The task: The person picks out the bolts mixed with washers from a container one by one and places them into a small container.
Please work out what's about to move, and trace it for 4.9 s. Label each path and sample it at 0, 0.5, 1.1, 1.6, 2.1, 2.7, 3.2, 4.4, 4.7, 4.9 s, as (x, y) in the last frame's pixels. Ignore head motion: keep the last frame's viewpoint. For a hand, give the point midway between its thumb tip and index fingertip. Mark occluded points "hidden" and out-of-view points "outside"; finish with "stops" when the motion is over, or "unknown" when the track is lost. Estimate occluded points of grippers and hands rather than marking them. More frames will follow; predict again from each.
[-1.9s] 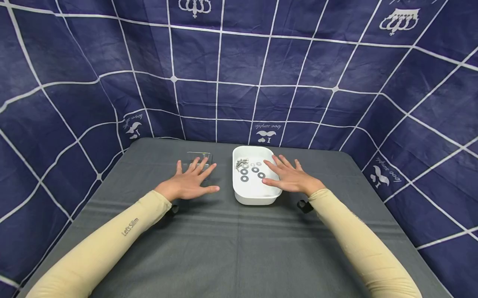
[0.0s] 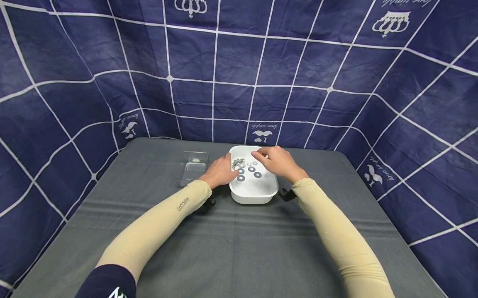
right hand: (250, 155) (246, 152) (244, 149) (240, 151) (239, 152) (241, 160) (241, 164) stops

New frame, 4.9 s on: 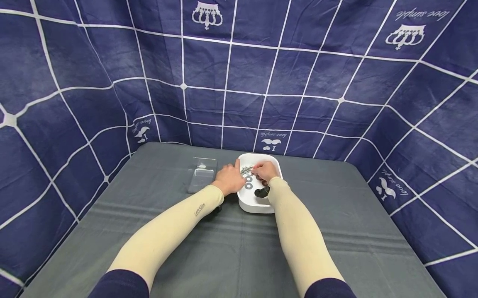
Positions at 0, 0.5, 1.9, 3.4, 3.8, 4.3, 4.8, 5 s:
small silver bolt: hidden (251, 169) (252, 167) (250, 154) (246, 154) (240, 152) (230, 152) (226, 152)
left hand: (238, 170) (238, 169) (238, 169) (238, 167) (227, 164) (210, 161) (198, 160) (194, 160)
right hand: (250, 173) (251, 173) (253, 167) (251, 156) (248, 154) (241, 154) (231, 152) (228, 153)

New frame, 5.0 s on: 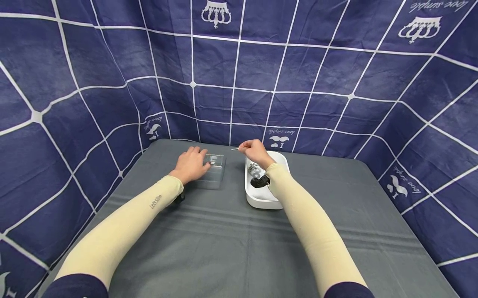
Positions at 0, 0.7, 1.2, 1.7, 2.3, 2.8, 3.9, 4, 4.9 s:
small silver bolt: (235, 149) (230, 149) (225, 148) (220, 146) (219, 150) (216, 155) (220, 174) stops
right hand: (236, 150) (231, 150) (227, 149) (221, 148) (220, 152) (217, 157) (221, 157) (221, 156) (234, 156)

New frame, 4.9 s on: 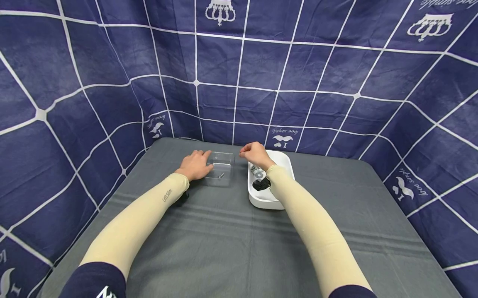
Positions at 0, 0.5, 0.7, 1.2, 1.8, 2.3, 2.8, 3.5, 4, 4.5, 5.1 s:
left hand: (208, 159) (208, 159) (208, 159) (213, 156) (230, 154) (243, 156) (251, 160) (251, 164) stops
right hand: (237, 155) (247, 155) (250, 156) (255, 156) (260, 156) (264, 156) (264, 157) (265, 159) (264, 161) stops

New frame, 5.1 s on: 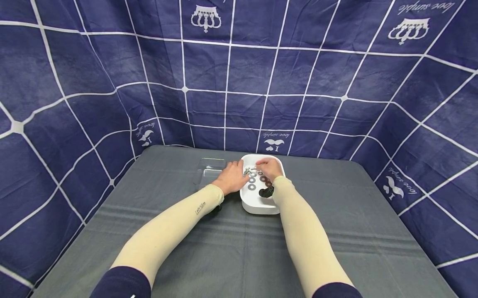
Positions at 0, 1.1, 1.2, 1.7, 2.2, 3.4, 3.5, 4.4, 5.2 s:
small silver bolt: hidden hidden hidden hidden (252, 171) (254, 167) (254, 167) (251, 160) (244, 154)
left hand: (242, 170) (241, 170) (241, 171) (241, 170) (241, 169) (241, 171) (241, 171) (237, 167) (218, 162)
right hand: (254, 168) (253, 173) (253, 173) (251, 173) (253, 174) (255, 170) (255, 170) (252, 161) (244, 156)

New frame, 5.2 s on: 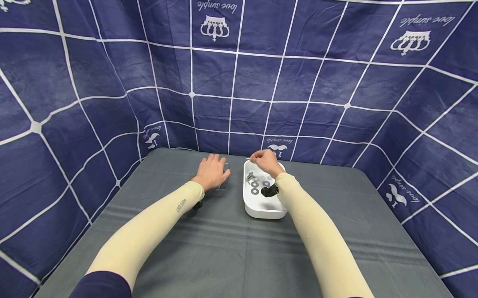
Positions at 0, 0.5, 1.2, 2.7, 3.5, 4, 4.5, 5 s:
small silver bolt: (248, 158) (242, 156) (232, 156) (216, 160) (217, 169) (217, 175) stops
left hand: (223, 165) (214, 165) (205, 166) (202, 171) stops
right hand: (248, 160) (242, 158) (232, 157) (216, 161) (215, 171) (222, 164) (229, 162) (237, 162)

